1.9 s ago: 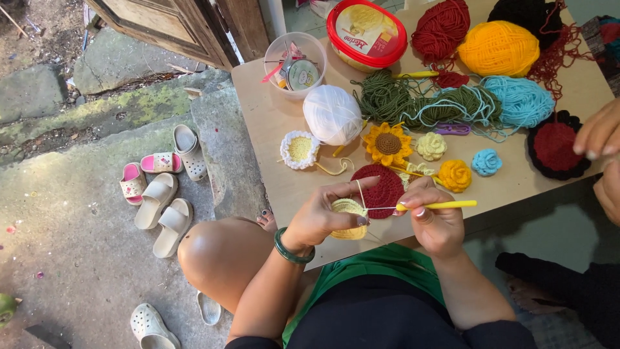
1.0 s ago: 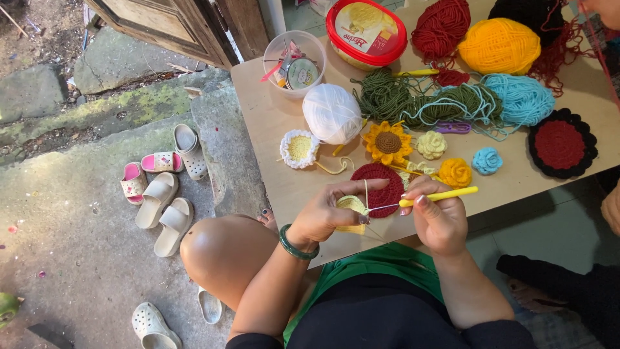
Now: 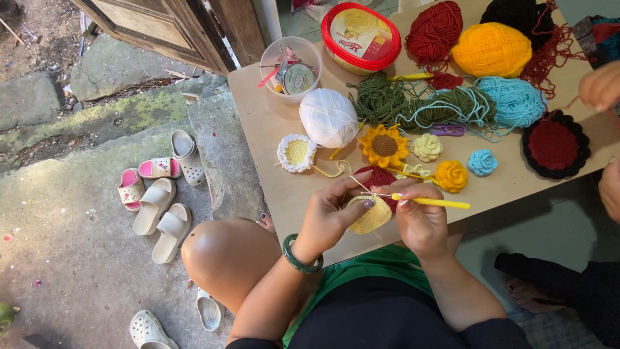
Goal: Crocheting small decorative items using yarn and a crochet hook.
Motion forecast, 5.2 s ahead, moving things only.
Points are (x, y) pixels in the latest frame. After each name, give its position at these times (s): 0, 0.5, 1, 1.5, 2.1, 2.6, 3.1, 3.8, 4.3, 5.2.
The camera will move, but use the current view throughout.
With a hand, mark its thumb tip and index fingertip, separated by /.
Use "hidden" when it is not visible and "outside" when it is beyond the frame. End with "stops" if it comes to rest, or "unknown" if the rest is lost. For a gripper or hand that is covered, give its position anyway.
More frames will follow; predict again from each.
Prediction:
yellow-handled crochet hook: (422, 201) (428, 193) (424, 209) (432, 204) (415, 231) (411, 235) (433, 207) (425, 232) (420, 223) (419, 228)
pale yellow crochet circle: (369, 214) (363, 218) (362, 221) (362, 221) (362, 210) (367, 220) (363, 210) (368, 211) (355, 210) (366, 208)
left hand: (376, 203)/(374, 172) (371, 207)/(371, 179) (368, 210)/(370, 179) (368, 213)/(372, 182) (367, 200)/(366, 178) (380, 213)/(379, 182) (370, 203)/(373, 179) (377, 208)/(373, 175) (371, 201)/(359, 165) (381, 201)/(374, 169)
right hand: (402, 199)/(400, 201) (410, 195)/(409, 194) (396, 208)/(394, 205) (403, 204)/(401, 206) (384, 215)/(382, 212) (383, 216)/(380, 218) (409, 205)/(401, 207) (391, 217)/(383, 218) (393, 212)/(383, 213) (392, 216)/(390, 210)

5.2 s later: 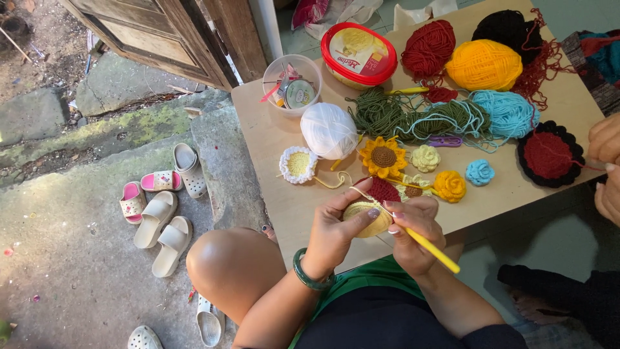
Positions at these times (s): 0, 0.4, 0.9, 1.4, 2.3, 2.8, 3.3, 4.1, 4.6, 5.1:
yellow-handled crochet hook: (419, 238) (422, 249) (420, 223) (425, 221) (427, 218) (439, 205) (439, 216) (438, 235) (440, 228) (446, 217)
pale yellow crochet circle: (367, 219) (366, 228) (363, 218) (360, 220) (367, 226) (365, 221) (364, 219) (367, 225) (373, 226) (381, 223)
left hand: (382, 212)/(375, 181) (381, 219)/(376, 182) (374, 213)/(358, 175) (370, 213)/(357, 172) (381, 220)/(376, 181) (376, 218)/(377, 197) (371, 214)/(374, 196) (377, 220)/(377, 190) (383, 218)/(385, 199) (394, 238)/(377, 179)
right hand: (392, 226)/(391, 221) (385, 234)/(389, 229) (395, 213)/(390, 212) (400, 211)/(396, 212) (399, 215)/(392, 214) (416, 208)/(408, 208) (404, 211)/(399, 211) (404, 227)/(394, 225) (410, 219)/(400, 218) (426, 216)/(418, 218)

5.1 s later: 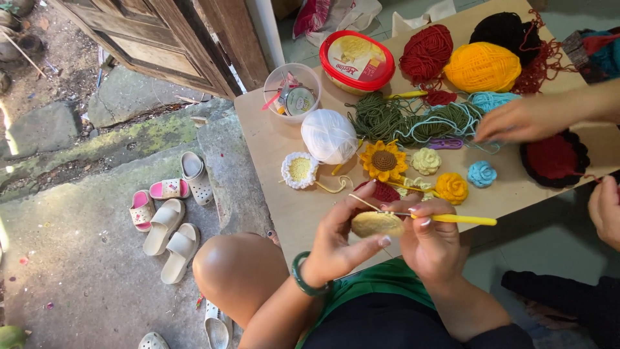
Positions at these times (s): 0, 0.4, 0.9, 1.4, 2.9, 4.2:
yellow-handled crochet hook: (441, 218) (411, 254) (430, 236) (436, 231) (433, 216) (437, 238)
pale yellow crochet circle: (377, 225) (367, 226) (360, 221) (357, 221) (369, 227) (370, 230)
left hand: (390, 239)/(372, 182) (384, 224)/(373, 189) (376, 217)/(359, 179) (373, 215)/(360, 180) (379, 222)/(378, 199) (376, 223)/(374, 195)
right hand: (421, 218)/(414, 219) (390, 236)/(378, 242) (403, 223)/(393, 226) (409, 221)/(400, 224) (412, 214)/(402, 214) (404, 230)/(393, 228)

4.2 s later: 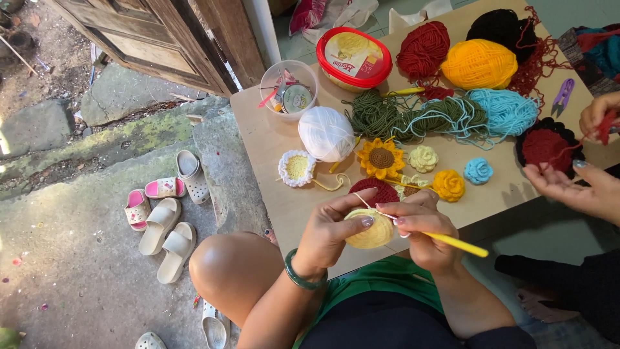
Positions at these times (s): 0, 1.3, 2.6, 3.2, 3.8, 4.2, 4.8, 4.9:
yellow-handled crochet hook: (436, 236) (425, 231) (431, 223) (426, 218) (422, 212) (427, 206) (422, 228) (416, 237)
pale yellow crochet circle: (368, 228) (361, 222) (358, 224) (371, 226) (365, 220) (353, 222) (347, 216) (350, 211)
left hand: (375, 221)/(373, 193) (375, 215)/(366, 185) (370, 217)/(365, 190) (380, 220)/(380, 202) (377, 226)/(363, 185) (363, 218)/(356, 189) (359, 211)/(352, 190) (359, 208)/(352, 192)
right hand: (403, 227)/(392, 226) (397, 223)/(387, 223) (407, 218)/(398, 222) (396, 212)/(389, 212) (400, 214)/(394, 211) (403, 207)/(395, 208) (385, 217)/(380, 214) (381, 221)/(377, 217)

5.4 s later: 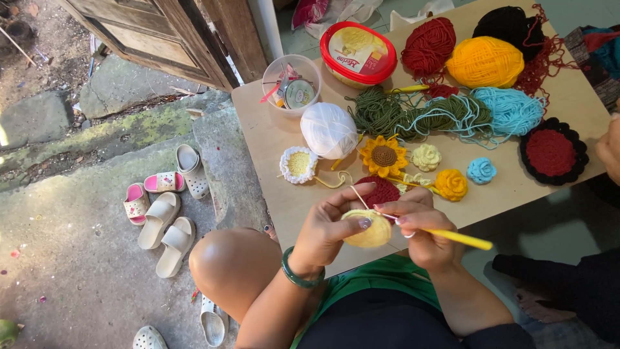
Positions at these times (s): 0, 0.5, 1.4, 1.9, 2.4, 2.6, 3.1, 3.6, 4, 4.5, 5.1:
yellow-handled crochet hook: (440, 233) (421, 243) (438, 208) (442, 212) (444, 219) (435, 236) (429, 248) (438, 218) (455, 216) (409, 260) (438, 239)
pale yellow crochet circle: (366, 228) (365, 222) (368, 224) (363, 221) (361, 217) (359, 216) (373, 232) (376, 224) (386, 222) (366, 239) (358, 232)
left hand: (375, 225)/(372, 187) (374, 217)/(370, 192) (384, 227)/(379, 200) (374, 217)/(374, 200) (371, 214)/(370, 202) (371, 213)/(368, 202) (380, 226)/(378, 199) (381, 221)/(382, 202) (388, 245)/(388, 203) (379, 229)/(373, 194) (378, 222)/(368, 187)
right hand: (406, 228)/(394, 226) (392, 227)/(382, 227) (423, 213)/(414, 213) (417, 212)/(406, 213) (408, 214)/(399, 213) (398, 224)/(392, 217) (399, 234)/(388, 234) (414, 216)/(403, 216) (431, 214)/(420, 216) (387, 243)/(380, 246) (409, 234)/(401, 236)

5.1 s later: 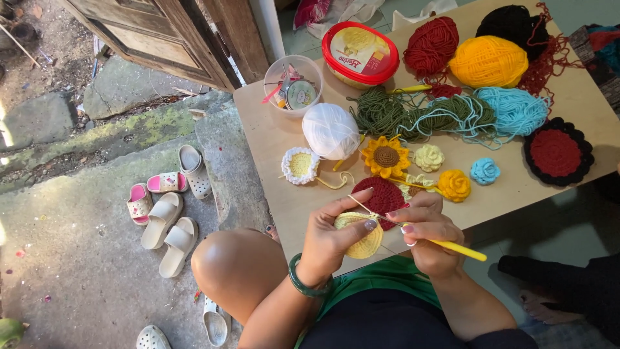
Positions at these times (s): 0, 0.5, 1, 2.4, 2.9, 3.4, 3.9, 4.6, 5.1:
yellow-handled crochet hook: (438, 241) (426, 208) (444, 217) (416, 261) (443, 211) (474, 231) (409, 262) (444, 234) (435, 222)
pale yellow crochet circle: (358, 235) (363, 237) (367, 229) (373, 230) (371, 225) (398, 229) (368, 241) (355, 237) (362, 238)
left hand: (378, 224)/(368, 189) (381, 227)/(377, 196) (380, 217)/(376, 199) (385, 224)/(377, 203) (378, 220)/(378, 204) (397, 269)/(394, 218) (379, 235)/(373, 206) (372, 230)/(366, 194) (379, 232)/(376, 200)
right hand: (409, 236)/(401, 238) (414, 213)/(406, 209) (417, 213)/(408, 211) (387, 235)/(382, 237) (426, 213)/(418, 216) (452, 233)/(440, 230) (388, 246)/(386, 246) (417, 234)/(408, 237) (415, 223)/(404, 223)

